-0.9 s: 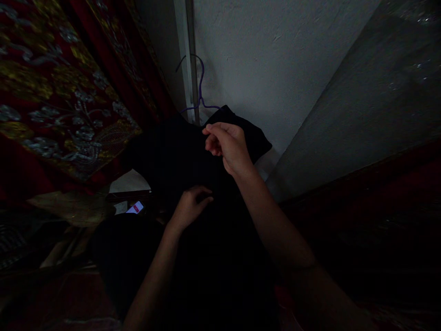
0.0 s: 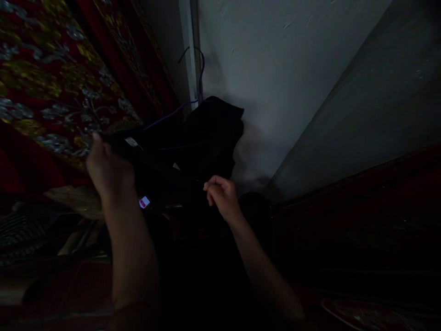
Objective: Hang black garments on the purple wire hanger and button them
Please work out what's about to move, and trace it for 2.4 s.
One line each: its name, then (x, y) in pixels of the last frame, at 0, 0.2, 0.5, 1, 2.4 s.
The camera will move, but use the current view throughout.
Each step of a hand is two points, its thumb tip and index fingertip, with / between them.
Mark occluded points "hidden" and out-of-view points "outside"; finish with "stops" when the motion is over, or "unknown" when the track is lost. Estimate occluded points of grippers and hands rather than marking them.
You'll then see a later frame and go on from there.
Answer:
black short-sleeved shirt: (193, 193) (196, 196) (200, 237) (212, 238) (205, 218)
left hand: (98, 123)/(110, 136) (126, 169)/(133, 176) (178, 185)/(179, 190) (200, 198)/(205, 196) (155, 162)/(151, 168)
right hand: (204, 177)/(206, 184) (208, 191)/(209, 201) (200, 199)/(200, 191) (207, 182)/(207, 189) (235, 154)/(237, 159)

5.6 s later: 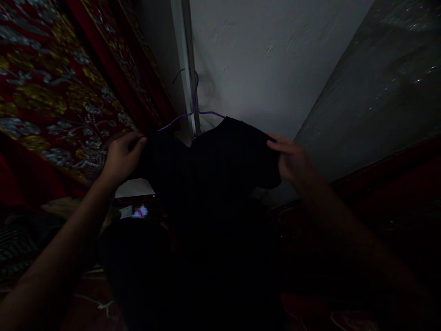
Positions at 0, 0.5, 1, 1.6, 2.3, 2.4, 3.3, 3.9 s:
black short-sleeved shirt: (210, 202) (222, 186) (247, 213) (193, 237) (198, 189) (207, 198) (201, 202) (204, 202)
purple wire hanger: (196, 113) (201, 92) (194, 117) (153, 172) (190, 103) (193, 115) (188, 118) (188, 118)
left hand: (147, 140)/(148, 141) (170, 125)/(167, 115) (169, 121)/(186, 134) (149, 172)/(145, 182) (187, 183)/(196, 168) (196, 190)/(202, 180) (202, 217)/(197, 206) (202, 218)/(203, 212)

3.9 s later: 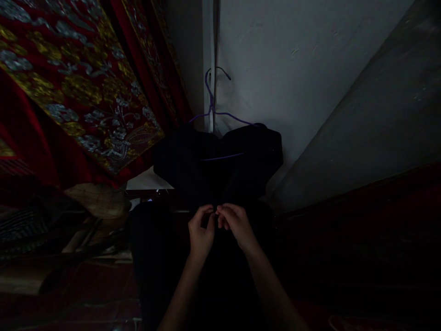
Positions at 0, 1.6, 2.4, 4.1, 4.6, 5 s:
black short-sleeved shirt: (217, 198) (218, 194) (205, 198) (212, 231) (215, 220) (217, 221)
left hand: (214, 213)/(215, 208) (213, 143)/(219, 136) (164, 177)/(168, 181) (174, 200)/(172, 204) (170, 182)/(167, 180) (167, 177)/(169, 175)
right hand: (217, 205)/(217, 215) (221, 140)/(221, 150) (212, 204)/(211, 212) (228, 160)/(226, 163) (248, 152)/(252, 163) (241, 157)/(248, 166)

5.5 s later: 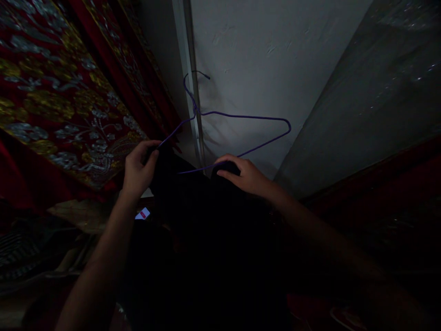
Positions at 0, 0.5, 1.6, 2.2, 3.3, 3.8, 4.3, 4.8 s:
black short-sleeved shirt: (210, 225) (211, 213) (233, 214) (235, 221) (210, 223) (211, 219) (207, 215) (217, 198)
purple wire hanger: (203, 127) (200, 123) (207, 125) (207, 125) (207, 125) (207, 125) (207, 125) (201, 116)
left hand: (158, 151)/(161, 144) (154, 153)/(159, 147) (162, 149)/(164, 150) (214, 195)/(214, 176) (172, 212)/(166, 214) (167, 199)/(150, 204) (171, 163)/(165, 169) (170, 140)/(176, 137)

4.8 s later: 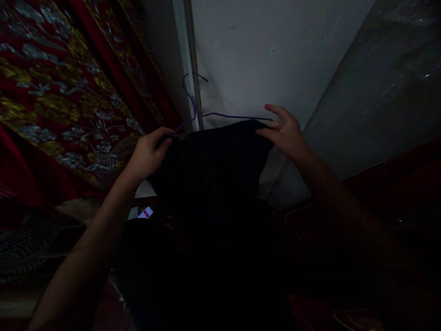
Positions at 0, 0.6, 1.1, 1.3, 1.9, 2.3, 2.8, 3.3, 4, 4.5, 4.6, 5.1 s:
black short-sleeved shirt: (217, 198) (219, 196) (211, 195) (214, 180) (179, 241) (188, 216) (198, 181) (191, 200) (192, 182) (195, 197) (197, 199) (198, 195)
purple wire hanger: (200, 118) (192, 117) (187, 115) (174, 108) (172, 164) (215, 137) (205, 94) (179, 127) (186, 93) (199, 119) stops
left hand: (171, 141)/(177, 138) (160, 139)/(161, 140) (159, 135)/(161, 140) (150, 128)/(152, 143) (187, 135)/(207, 153) unknown
right hand: (252, 133)/(256, 112) (255, 116)/(256, 136) unknown

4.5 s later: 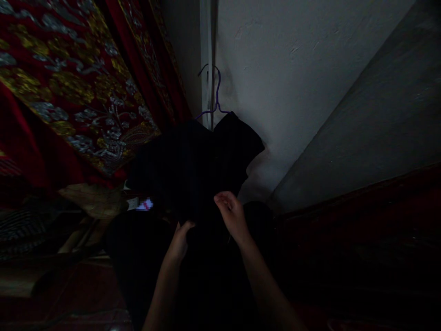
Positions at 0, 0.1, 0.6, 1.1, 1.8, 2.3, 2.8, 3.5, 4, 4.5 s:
black short-sleeved shirt: (200, 193) (202, 195) (203, 191) (205, 193) (209, 197) (205, 197) (213, 195) (212, 194) (209, 193) (206, 196)
left hand: (194, 221)/(192, 218) (195, 224)/(193, 222) (188, 223)/(186, 222) (194, 216)/(169, 207) (213, 214)/(216, 215) (208, 204)/(211, 207) (212, 153)/(211, 136) (213, 132)/(212, 141) (186, 114)/(188, 125) (152, 173)/(158, 177)
right hand: (217, 195)/(217, 198) (211, 199)/(211, 206) (217, 206)/(218, 214) (224, 209)/(226, 219) (222, 175)/(220, 184) (227, 134)/(225, 142) (227, 138)/(221, 150) (222, 142)/(220, 153) (216, 160)/(214, 169) (212, 194)/(209, 203)

